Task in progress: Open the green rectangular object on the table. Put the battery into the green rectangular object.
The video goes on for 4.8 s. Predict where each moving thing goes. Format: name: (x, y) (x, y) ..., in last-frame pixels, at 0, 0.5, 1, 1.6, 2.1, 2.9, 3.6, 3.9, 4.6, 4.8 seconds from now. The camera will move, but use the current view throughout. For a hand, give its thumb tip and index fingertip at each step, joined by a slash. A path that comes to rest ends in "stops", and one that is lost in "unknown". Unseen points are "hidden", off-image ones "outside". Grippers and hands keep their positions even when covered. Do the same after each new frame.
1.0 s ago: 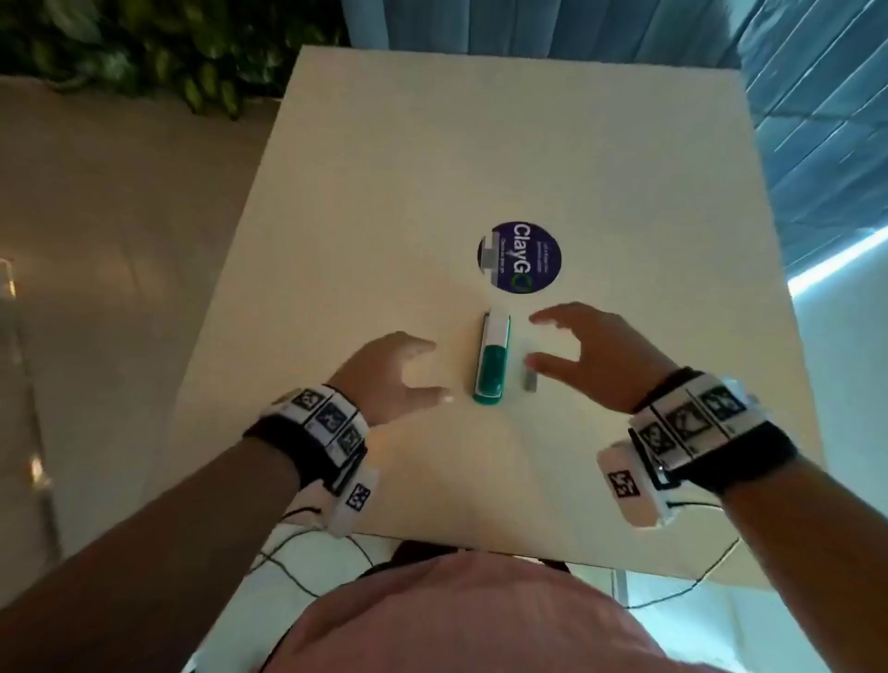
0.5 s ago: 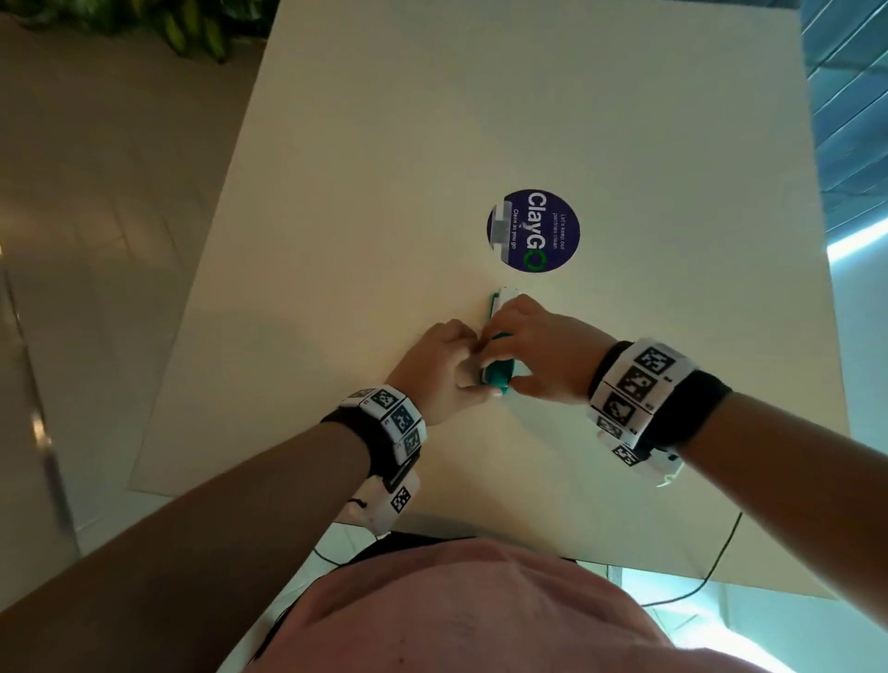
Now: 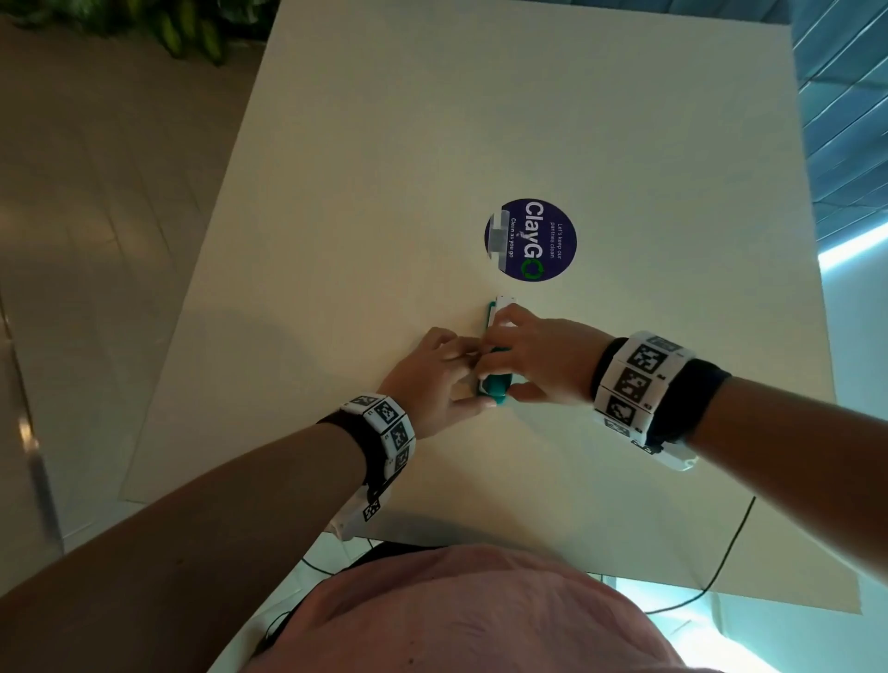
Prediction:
green and white stapler: (498, 352) (502, 343) (509, 329) stops
small silver staple strip: (540, 371) (540, 371) (540, 371) (540, 371) (540, 371) (553, 368) (509, 327) stops
right hand: (506, 391)/(477, 372) (521, 322)/(497, 291) (542, 205)/(527, 204) (532, 223)/(519, 203) (533, 245)/(536, 199) (547, 356)/(545, 351) (509, 312)/(512, 303) (512, 307)/(513, 299) (514, 308)/(512, 300) (518, 304)/(516, 296)

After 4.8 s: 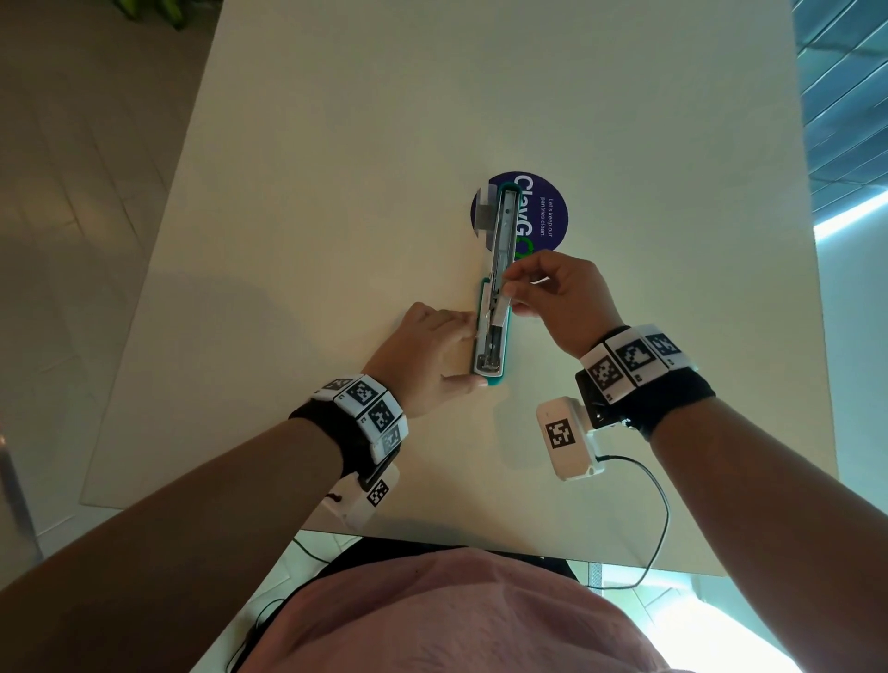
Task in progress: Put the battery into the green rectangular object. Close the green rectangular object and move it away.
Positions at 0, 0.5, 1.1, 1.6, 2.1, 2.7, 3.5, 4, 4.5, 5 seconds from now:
small silver staple strip: (501, 307) (500, 309) (499, 333) (495, 342) (495, 343) (492, 335) (492, 335) hidden hidden hidden
left hand: (484, 386)/(477, 338) (482, 369)/(498, 256) (479, 355)/(500, 259) (476, 345)/(502, 258) (476, 341)/(501, 257) (493, 193)/(487, 171) (522, 198)/(546, 169) (483, 352)/(496, 342) (505, 313)/(474, 293) unknown
right hand: (508, 285)/(506, 277) (505, 291)/(500, 284) (499, 311)/(495, 300) (497, 317)/(496, 316) (491, 346)/(492, 320) (485, 382)/(507, 301) (478, 366)/(506, 296) (482, 363)/(504, 312) (482, 363)/(505, 311) unknown

